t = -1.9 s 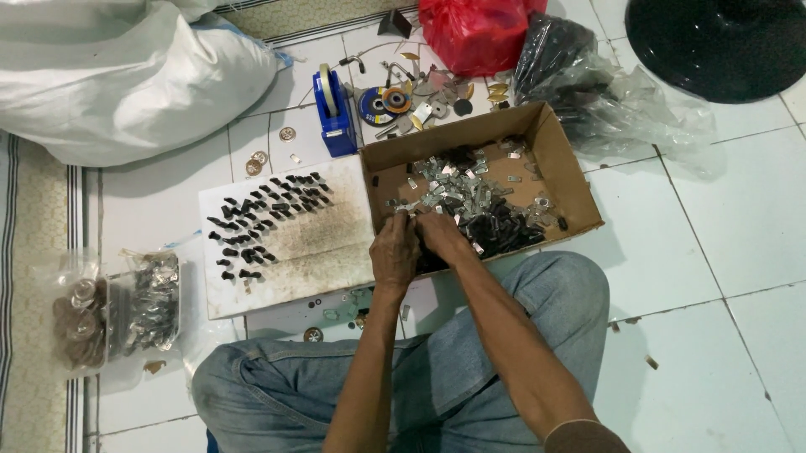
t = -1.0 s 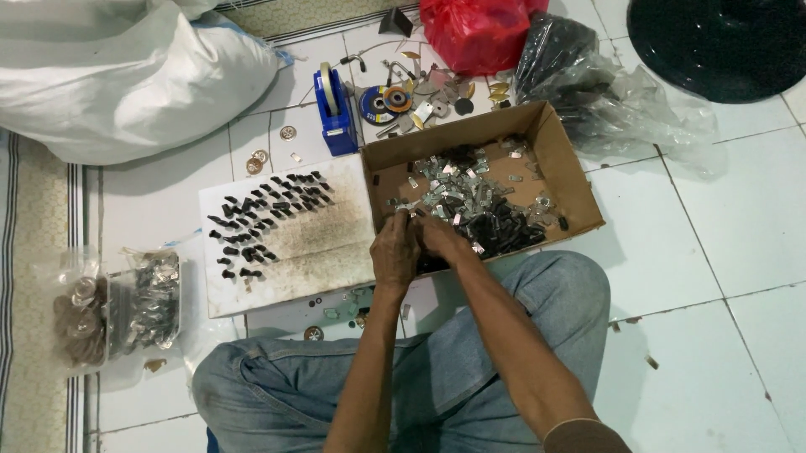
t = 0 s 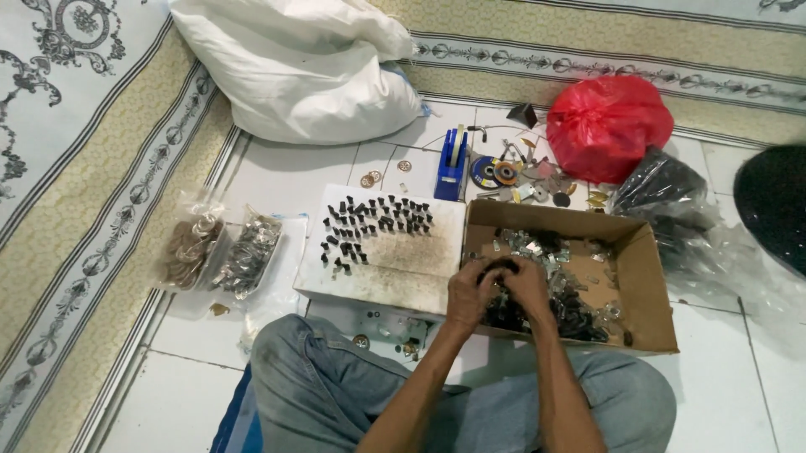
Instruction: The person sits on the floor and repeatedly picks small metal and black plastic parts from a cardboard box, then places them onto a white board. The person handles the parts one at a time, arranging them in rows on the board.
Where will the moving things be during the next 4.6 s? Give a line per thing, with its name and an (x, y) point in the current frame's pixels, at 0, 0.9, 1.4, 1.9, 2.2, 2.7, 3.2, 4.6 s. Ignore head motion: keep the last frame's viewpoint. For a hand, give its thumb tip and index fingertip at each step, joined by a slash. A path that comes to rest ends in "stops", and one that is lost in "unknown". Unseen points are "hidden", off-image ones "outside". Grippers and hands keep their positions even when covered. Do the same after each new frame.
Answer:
small black plastic and metal clip: (499, 266) (420, 286) (413, 293) (407, 291) (371, 288) (321, 284) (323, 278) (325, 276)
left hand: (499, 270)/(495, 263) (409, 283)/(410, 277) (405, 292)/(406, 285) (403, 294)/(404, 286) (369, 291)/(371, 284) (322, 287)/(317, 281) (325, 284)/(323, 280) (327, 281)/(321, 277)
right hand: (498, 270)/(498, 261) (425, 279)/(427, 271) (419, 290)/(417, 284) (410, 289)/(403, 285) (376, 284)/(367, 286) (328, 295)/(310, 287) (340, 310)/(321, 278) (341, 306)/(320, 276)

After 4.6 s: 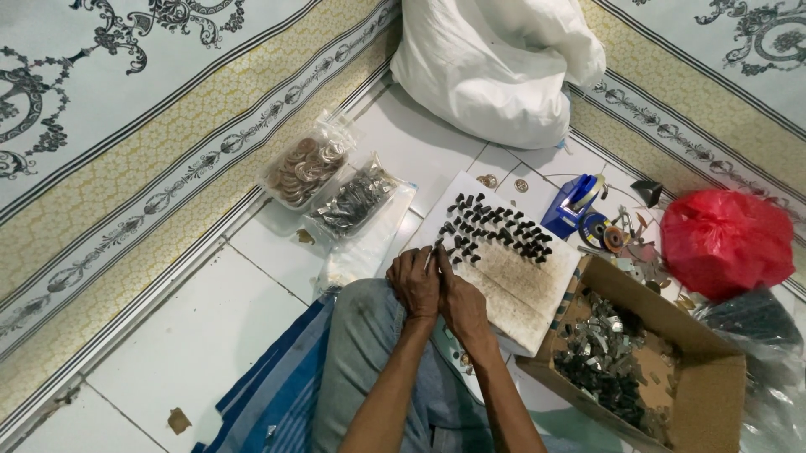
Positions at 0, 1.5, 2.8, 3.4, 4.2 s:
left hand: (434, 254)/(431, 249) (434, 258)/(426, 250) (567, 344)/(582, 329) (578, 335)/(587, 324) (575, 342)/(584, 321)
right hand: (444, 285)/(440, 249) (444, 290)/(443, 251) (571, 331)/(575, 334) (588, 323)/(591, 313) (564, 341)/(568, 337)

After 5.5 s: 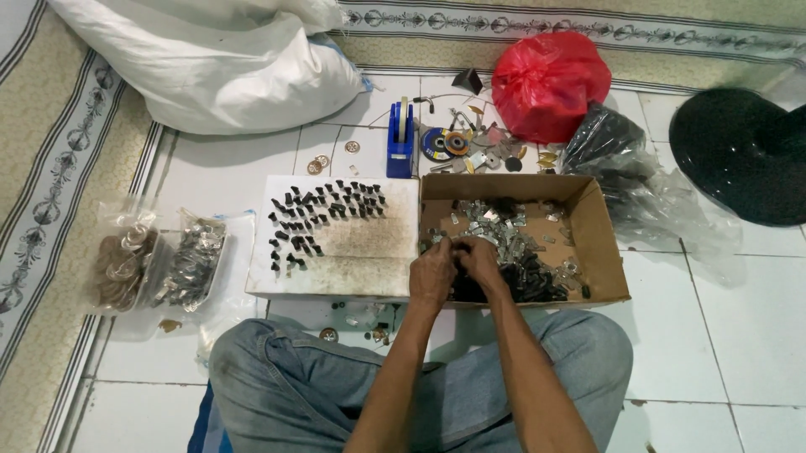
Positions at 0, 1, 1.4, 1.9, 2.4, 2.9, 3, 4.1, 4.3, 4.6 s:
small black plastic and metal clip: (455, 248) (441, 233) (436, 236) (434, 237) (423, 244) (393, 262) (381, 266) (288, 274) stops
left hand: (448, 262)/(447, 248) (441, 240)/(440, 230) (437, 243)/(437, 234) (434, 244)/(433, 236) (425, 250)/(423, 246) (385, 266)/(385, 262) (371, 273)/(371, 267) (278, 282)/(274, 278) stops
right hand: (456, 251)/(452, 242) (450, 232)/(453, 224) (444, 235)/(442, 224) (441, 242)/(436, 234) (430, 247)/(423, 240) (392, 261)/(391, 254) (378, 267)/(376, 261) (308, 301)/(276, 277) stops

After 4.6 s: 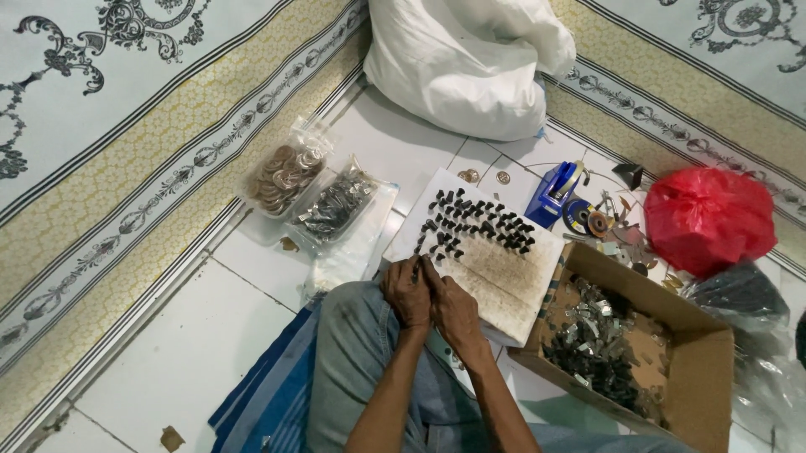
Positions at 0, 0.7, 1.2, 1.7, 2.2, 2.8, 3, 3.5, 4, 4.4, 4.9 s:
left hand: (418, 260)/(419, 257) (420, 266)/(417, 259) (432, 272)/(422, 270) (567, 320)/(564, 313) (555, 336)/(569, 317) (568, 329)/(572, 326) (570, 332)/(570, 330) (570, 328)/(567, 345) (559, 331)/(560, 344) (565, 333)/(568, 324) (566, 344)/(583, 320)
right hand: (441, 291)/(425, 259) (437, 292)/(426, 260) (443, 296)/(436, 270) (576, 320)/(574, 318) (550, 326)/(556, 323) (543, 335)/(547, 325) (552, 348)/(555, 338) (558, 340)/(553, 337) (550, 341)/(547, 332) (559, 337)/(558, 336) (587, 330)/(586, 322)

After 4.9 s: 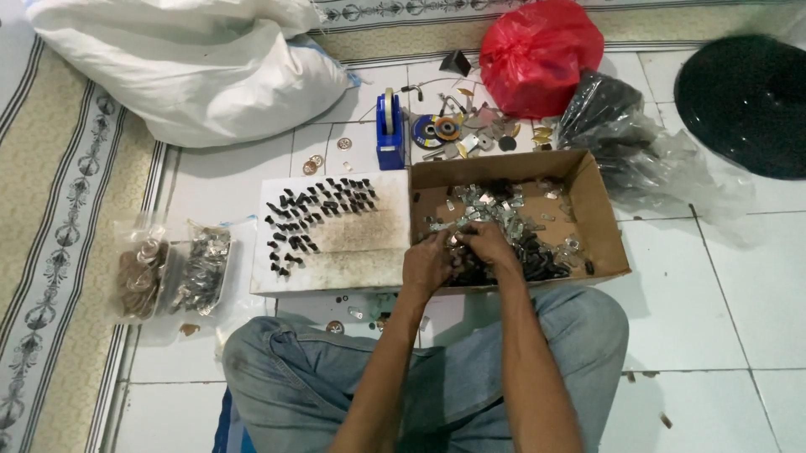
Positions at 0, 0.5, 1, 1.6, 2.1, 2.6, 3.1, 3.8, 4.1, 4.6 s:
left hand: (446, 265)/(449, 236) (447, 251)/(450, 241) (449, 263)/(450, 240) (447, 264)/(451, 240) (450, 263)/(451, 246) (450, 261)/(456, 248) (452, 263)/(454, 252) (456, 259)/(459, 243) (462, 254)/(460, 241) (454, 248)/(456, 244)
right hand: (455, 242)/(454, 235) (453, 241)/(454, 239) (468, 241)/(467, 236) (459, 243)/(459, 236) (470, 243)/(466, 237) (532, 229)/(533, 234) (536, 240)/(538, 247) (479, 249)/(472, 246) (469, 247)/(466, 243) (463, 245)/(461, 240)

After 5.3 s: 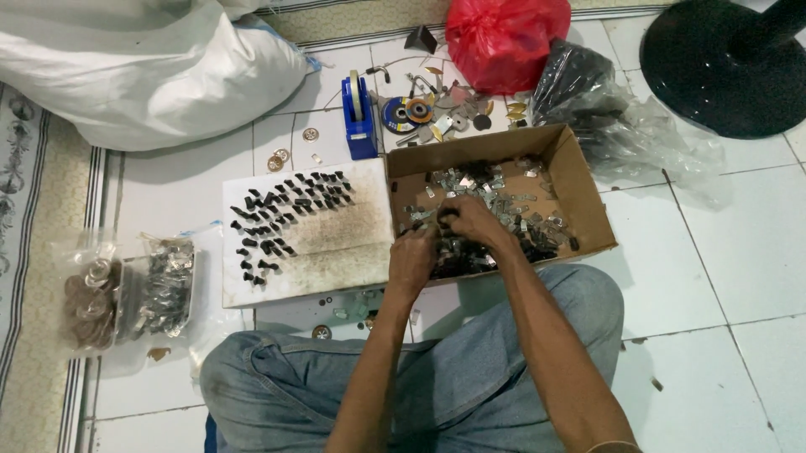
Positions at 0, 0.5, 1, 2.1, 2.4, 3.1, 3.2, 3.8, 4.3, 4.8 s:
small black plastic and metal clip: (445, 216) (431, 215) (400, 215) (377, 232) (378, 231) (382, 231) (384, 230) (373, 244) (307, 271) (270, 287)
left hand: (433, 240)/(435, 234) (426, 224)/(426, 216) (370, 234)/(367, 223) (375, 238)/(370, 226) (376, 239)/(370, 227) (382, 238)/(376, 225) (383, 237)/(378, 225) (378, 245)/(373, 236) (310, 275)/(304, 270) (276, 286)/(270, 288)
right hand: (444, 224)/(434, 218) (434, 228)/(428, 220) (406, 221)/(403, 203) (384, 232)/(378, 223) (386, 234)/(381, 227) (387, 234)/(379, 228) (387, 230)/(382, 222) (371, 244)/(365, 237) (313, 267)/(304, 265) (285, 294)/(265, 286)

